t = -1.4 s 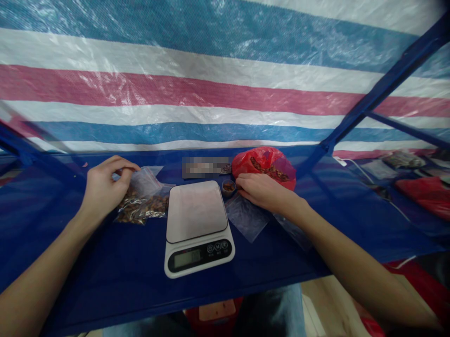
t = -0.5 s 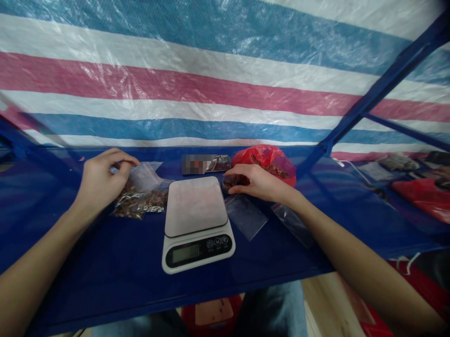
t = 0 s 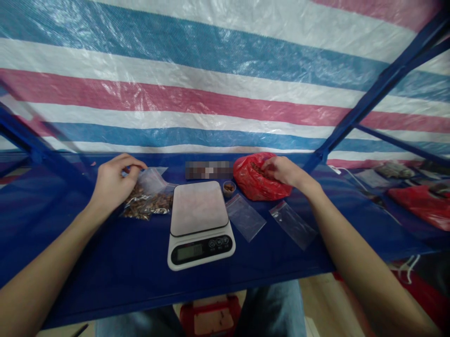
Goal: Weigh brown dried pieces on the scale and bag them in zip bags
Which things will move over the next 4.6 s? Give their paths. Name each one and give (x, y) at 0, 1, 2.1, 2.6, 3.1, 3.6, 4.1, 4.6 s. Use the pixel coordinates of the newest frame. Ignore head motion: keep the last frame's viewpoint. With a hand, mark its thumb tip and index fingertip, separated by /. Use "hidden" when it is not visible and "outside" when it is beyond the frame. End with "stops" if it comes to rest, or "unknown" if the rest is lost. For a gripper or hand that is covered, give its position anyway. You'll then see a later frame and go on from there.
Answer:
right hand: (267, 172)/(260, 173) (255, 177)/(245, 180) (245, 167)/(242, 168) (230, 185)/(225, 189) (229, 185)/(224, 186) (237, 176)/(230, 175) (235, 178)/(226, 175) (241, 171)/(229, 171)

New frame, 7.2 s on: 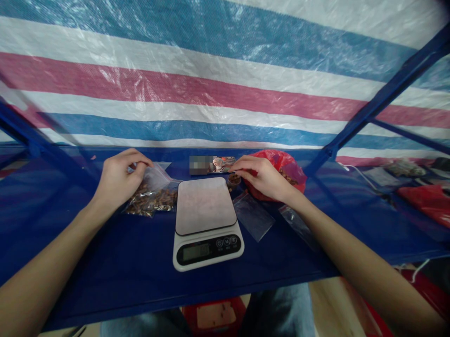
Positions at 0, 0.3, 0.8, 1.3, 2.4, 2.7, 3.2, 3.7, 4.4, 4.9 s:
right hand: (237, 171)/(227, 174) (244, 167)/(234, 169) (236, 179)/(232, 182) (238, 178)/(237, 180) (257, 176)/(253, 180) (257, 178)/(256, 182) (239, 193)/(239, 197) (239, 192)/(238, 190) (265, 163)/(258, 166) (233, 190)/(234, 192)

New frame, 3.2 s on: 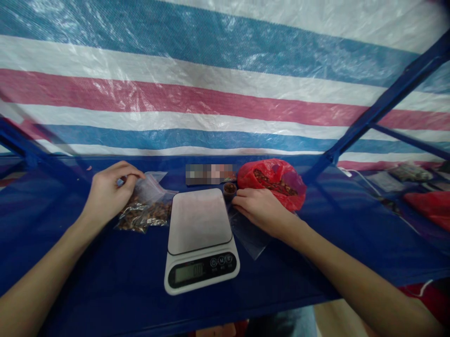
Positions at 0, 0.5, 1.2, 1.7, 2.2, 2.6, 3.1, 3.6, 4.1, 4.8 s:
right hand: (236, 205)/(236, 209) (236, 203)/(235, 201) (262, 173)/(255, 176) (230, 201)/(231, 203) (230, 207)/(226, 206) (230, 209)/(227, 211) (281, 178)/(273, 178) (244, 275)/(229, 284) (253, 292)/(238, 293) (228, 192)/(215, 168)

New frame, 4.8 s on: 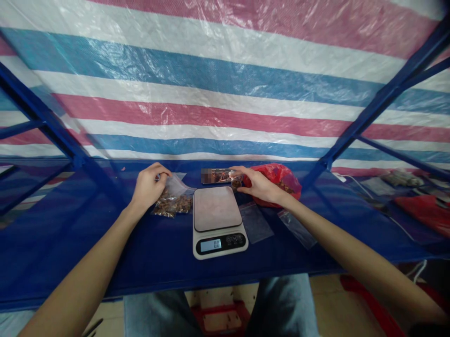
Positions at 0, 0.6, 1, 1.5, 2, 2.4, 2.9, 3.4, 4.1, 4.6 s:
small clear plastic cup: (237, 183) (219, 200) stops
clear zip bag: (256, 223) (256, 223) (256, 223) (256, 223) (256, 220) (249, 204) (223, 146) (221, 153) (197, 171) (205, 188)
left hand: (165, 173)/(172, 177) (165, 174)/(171, 178) (166, 173)/(173, 178) (167, 174)/(173, 177) (167, 172)/(174, 177) (169, 173)/(176, 177) (229, 156)/(233, 143) (215, 154)/(223, 150) (196, 170)/(199, 169) (204, 184)/(208, 184)
right hand: (236, 188)/(227, 169) (219, 206)/(206, 185) (244, 184)/(243, 185) (245, 211)/(243, 204) (245, 205)/(247, 206) (251, 194)/(254, 195) (233, 148)/(229, 149) (222, 154)/(211, 155) (220, 169)/(211, 167) (216, 206)/(217, 194)

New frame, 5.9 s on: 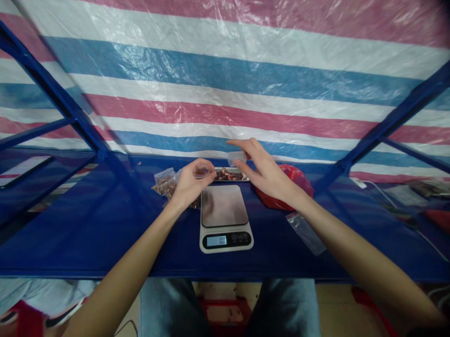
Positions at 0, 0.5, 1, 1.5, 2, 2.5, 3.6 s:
small clear plastic cup: (236, 158) (252, 197) hidden hidden hidden hidden (251, 199)
clear zip bag: (200, 183) (215, 186) (239, 190) (240, 194) (241, 198) (240, 203) (178, 181)
left hand: (218, 173)/(213, 171) (227, 173)/(222, 173) (239, 173)/(238, 181) (239, 177)/(236, 188) (247, 183)/(240, 192) (250, 189)/(241, 196) (183, 166)/(179, 160)
right hand: (236, 161)/(225, 144) (250, 202)/(254, 201) (245, 175)/(244, 186) (248, 179)/(248, 194) (245, 183)/(242, 191) (244, 184)/(248, 198) (274, 183)/(267, 181)

